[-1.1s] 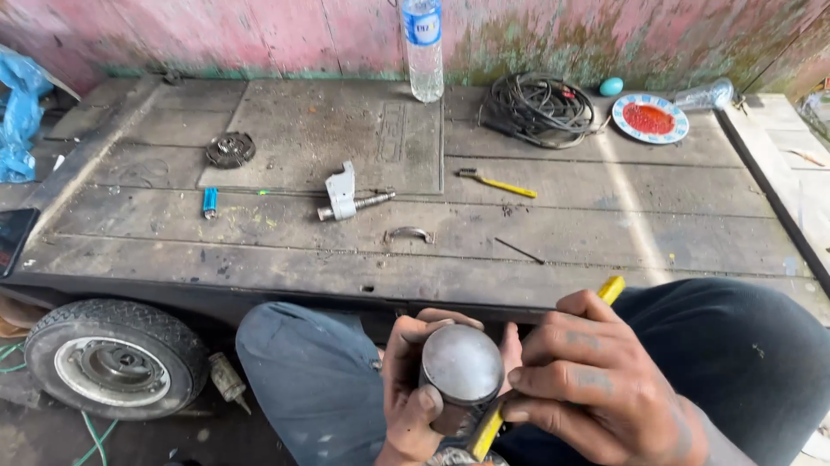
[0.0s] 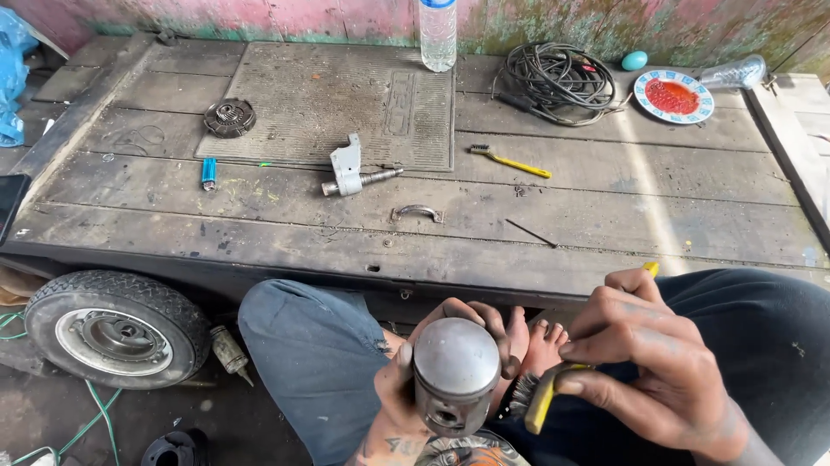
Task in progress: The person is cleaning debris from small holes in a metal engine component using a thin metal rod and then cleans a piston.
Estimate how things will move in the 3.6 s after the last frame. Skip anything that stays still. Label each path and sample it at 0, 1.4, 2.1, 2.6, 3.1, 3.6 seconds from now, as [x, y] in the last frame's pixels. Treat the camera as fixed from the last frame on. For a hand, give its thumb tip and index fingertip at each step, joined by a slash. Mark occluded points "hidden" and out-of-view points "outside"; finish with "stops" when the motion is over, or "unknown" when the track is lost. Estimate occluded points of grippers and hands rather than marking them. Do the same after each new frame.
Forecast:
metal piston: [456, 368] [463, 349] [471, 338] [466, 350] [470, 342] [478, 347]
left hand: [404, 349]/[474, 334] [425, 359]/[466, 312] [455, 367]/[460, 313] [438, 374]/[456, 313] [465, 376]/[460, 320] [467, 378]/[455, 311]
right hand: [565, 386]/[577, 366] [550, 373]/[565, 357] [516, 388]/[530, 360] [550, 364]/[562, 348] [523, 391]/[535, 363] [541, 382]/[548, 358]

